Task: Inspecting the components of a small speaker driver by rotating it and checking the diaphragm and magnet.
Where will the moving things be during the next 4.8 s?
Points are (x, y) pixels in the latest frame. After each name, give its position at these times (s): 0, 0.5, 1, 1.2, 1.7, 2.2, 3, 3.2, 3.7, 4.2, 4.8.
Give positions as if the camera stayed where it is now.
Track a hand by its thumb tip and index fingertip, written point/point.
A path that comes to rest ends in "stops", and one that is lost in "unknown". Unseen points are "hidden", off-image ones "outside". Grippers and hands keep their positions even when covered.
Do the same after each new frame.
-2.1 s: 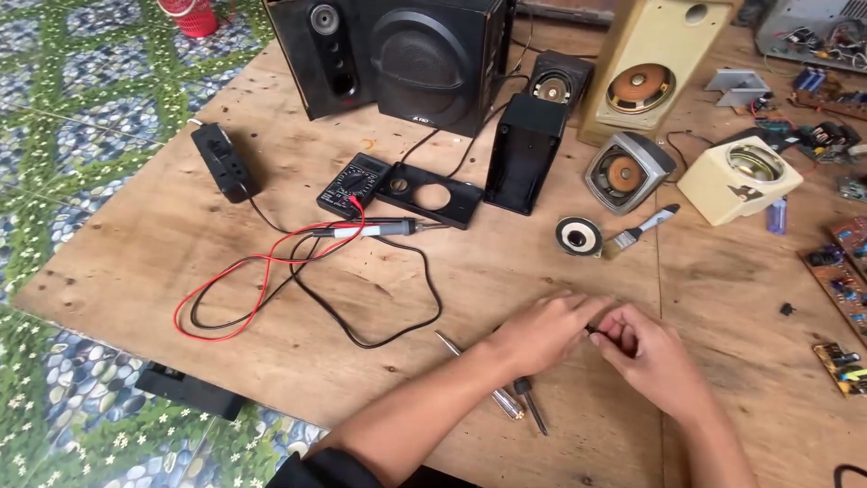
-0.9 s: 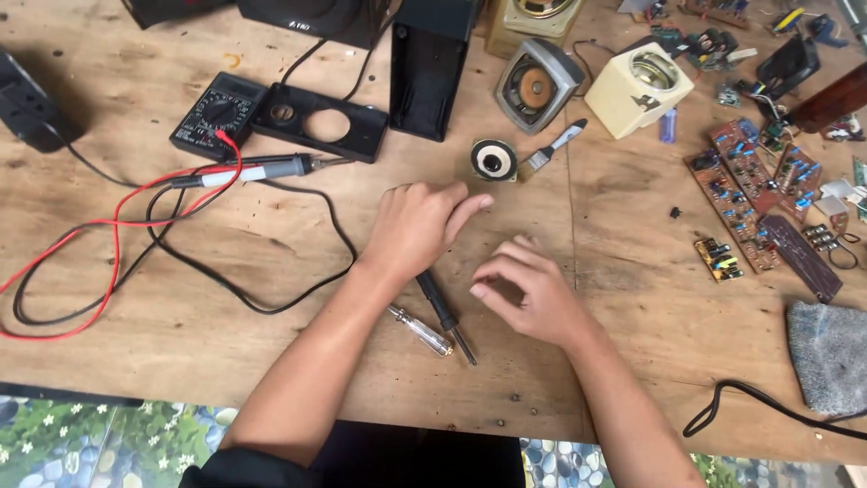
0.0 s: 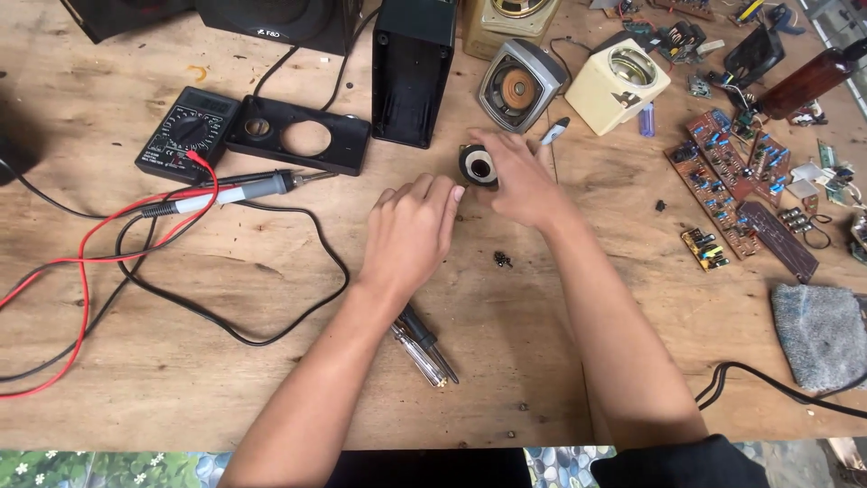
small round speaker driver with white cone: (480, 167) (555, 226) (547, 227) (541, 232) (535, 231) (526, 238) (528, 240) (521, 243) (544, 228) (573, 218) (579, 210)
bunch of small black screws: (503, 259) (503, 259) (503, 259) (503, 259) (503, 259) (503, 259) (503, 259) (503, 259) (531, 259) (582, 222) (556, 218)
left hand: (456, 191)/(448, 202) (545, 268)/(542, 205) (531, 250)/(541, 206) (528, 254)/(534, 214) (513, 246)/(516, 218) (503, 239)/(514, 224) (491, 214)/(505, 204) (485, 205)/(500, 197) (478, 198)/(496, 196) (482, 203)/(500, 199) (522, 239)/(531, 213)
right hand: (475, 199)/(469, 136) (593, 220)/(552, 198) (563, 256)/(555, 186) (543, 267)/(552, 196) (529, 262)/(565, 187) (524, 271)/(558, 191) (528, 265)/(563, 192) (526, 259)/(555, 195) (573, 226)/(582, 192) (608, 202)/(558, 187) (605, 207)/(590, 168)

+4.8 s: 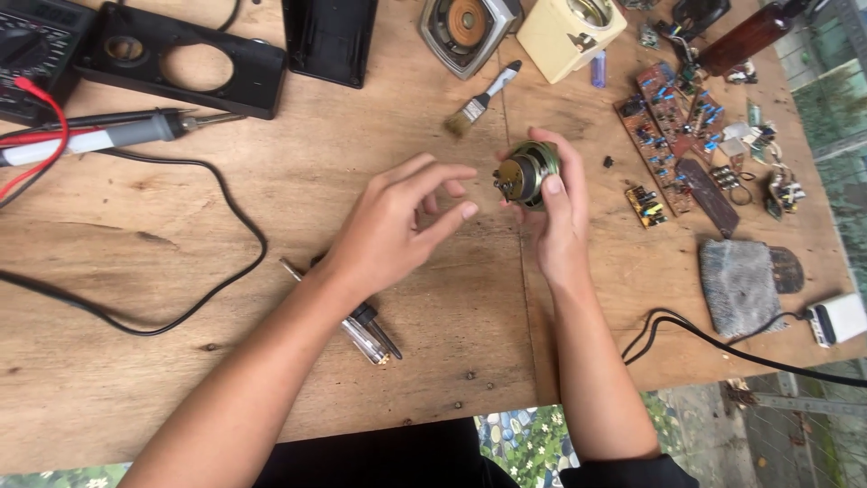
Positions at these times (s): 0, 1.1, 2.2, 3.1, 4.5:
small round speaker driver with white cone: (528, 175) (530, 182) (497, 182) (491, 191) (521, 177)
bunch of small black screws: (503, 186) (487, 197) (477, 189) (466, 202) (514, 178)
left hand: (465, 210)/(475, 179) (472, 201)/(476, 189) (436, 211)/(446, 210) (471, 218)/(471, 194) (416, 200)/(416, 197)
right hand: (556, 172)/(541, 126) (535, 206)/(544, 151) (504, 184)/(500, 147) (514, 182)/(489, 146) (553, 173)/(537, 135)

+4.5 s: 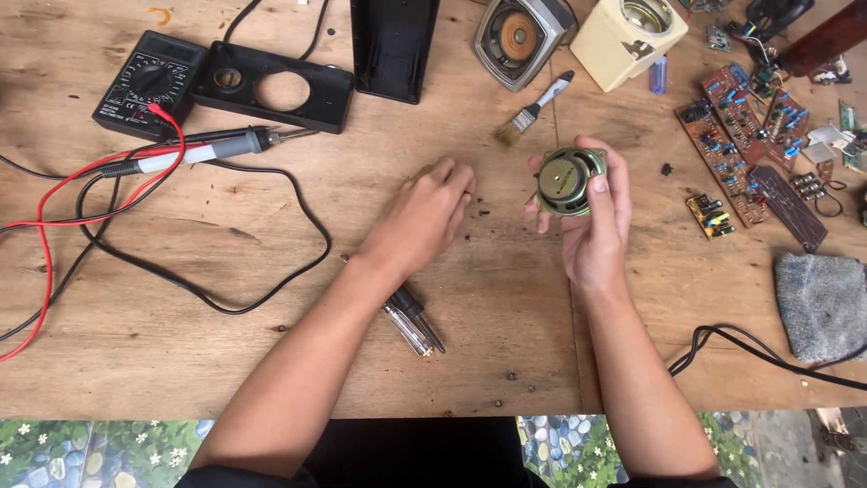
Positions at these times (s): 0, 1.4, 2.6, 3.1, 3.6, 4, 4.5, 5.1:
small round speaker driver with white cone: (568, 182) (467, 196) (587, 174) (593, 165) (588, 157) (523, 188) (525, 195) (532, 204)
bunch of small black screws: (558, 182) hidden (600, 166) (580, 167) (557, 168) (496, 194) (507, 205) hidden
left hand: (464, 204)/(464, 201) (399, 167)/(419, 130) (414, 161)/(422, 133) (401, 169)/(414, 136) (418, 154)/(415, 139) (509, 239)/(517, 161) (507, 206)/(525, 186) (501, 206)/(530, 205)
right hand: (600, 177)/(585, 140) (452, 229)/(474, 158) (627, 158)/(585, 135) (623, 167)/(605, 126) (590, 173)/(610, 128) (523, 210)/(534, 149) (533, 214)/(522, 158) (546, 203)/(526, 171)

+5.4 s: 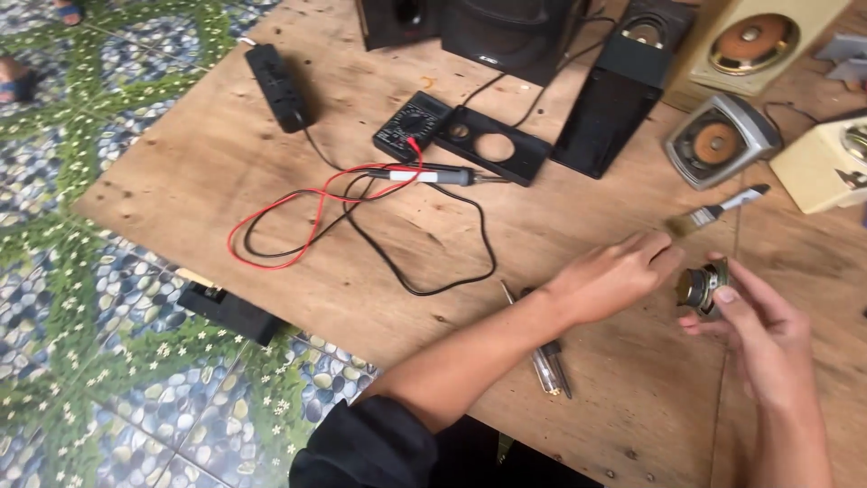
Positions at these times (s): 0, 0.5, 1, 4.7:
left hand: (653, 268)/(662, 263) (662, 329)/(653, 281) (658, 300)/(655, 286) (605, 236)/(619, 215)
right hand: (720, 296)/(722, 258) (716, 281)/(704, 272) (715, 282)/(693, 263) unknown

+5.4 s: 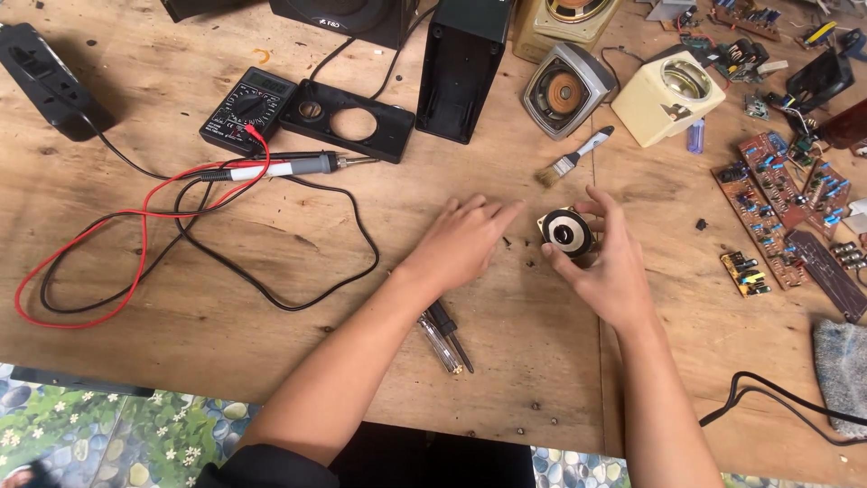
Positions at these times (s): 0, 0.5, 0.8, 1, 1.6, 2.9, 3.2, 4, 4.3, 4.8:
left hand: (485, 242)/(521, 202) (485, 240)/(517, 201) (489, 242)/(532, 198) (499, 240)/(536, 194) (541, 244)/(545, 227) (481, 236)/(515, 219) (484, 240)/(511, 221) (492, 247)/(518, 227) (495, 245)/(516, 231) (500, 256)/(526, 228)
right hand: (546, 251)/(588, 187) (561, 242)/(609, 183) (546, 243)/(592, 188) (552, 236)/(600, 186) (564, 227)/(595, 192) (544, 245)/(593, 189) (544, 245)/(592, 189) (549, 236)/(593, 180) (559, 232)/(603, 192) (581, 233)/(610, 193)

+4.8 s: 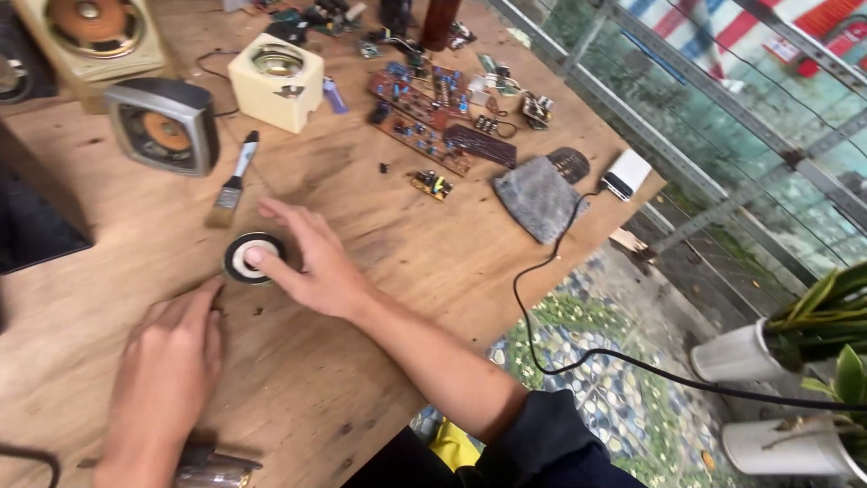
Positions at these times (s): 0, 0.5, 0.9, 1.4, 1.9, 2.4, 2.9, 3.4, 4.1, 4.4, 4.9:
left hand: (213, 325)/(219, 280) (212, 323)/(212, 280) (214, 319)/(213, 274) (205, 320)/(208, 273) (202, 317)/(202, 276) (210, 315)/(202, 274) (209, 316)/(199, 273) (176, 326)/(186, 273) (162, 333)/(182, 271) (165, 333)/(184, 273) (174, 334)/(189, 276)
right hand: (254, 257)/(259, 202) (245, 269)/(248, 216) (326, 267)/(299, 239) unknown

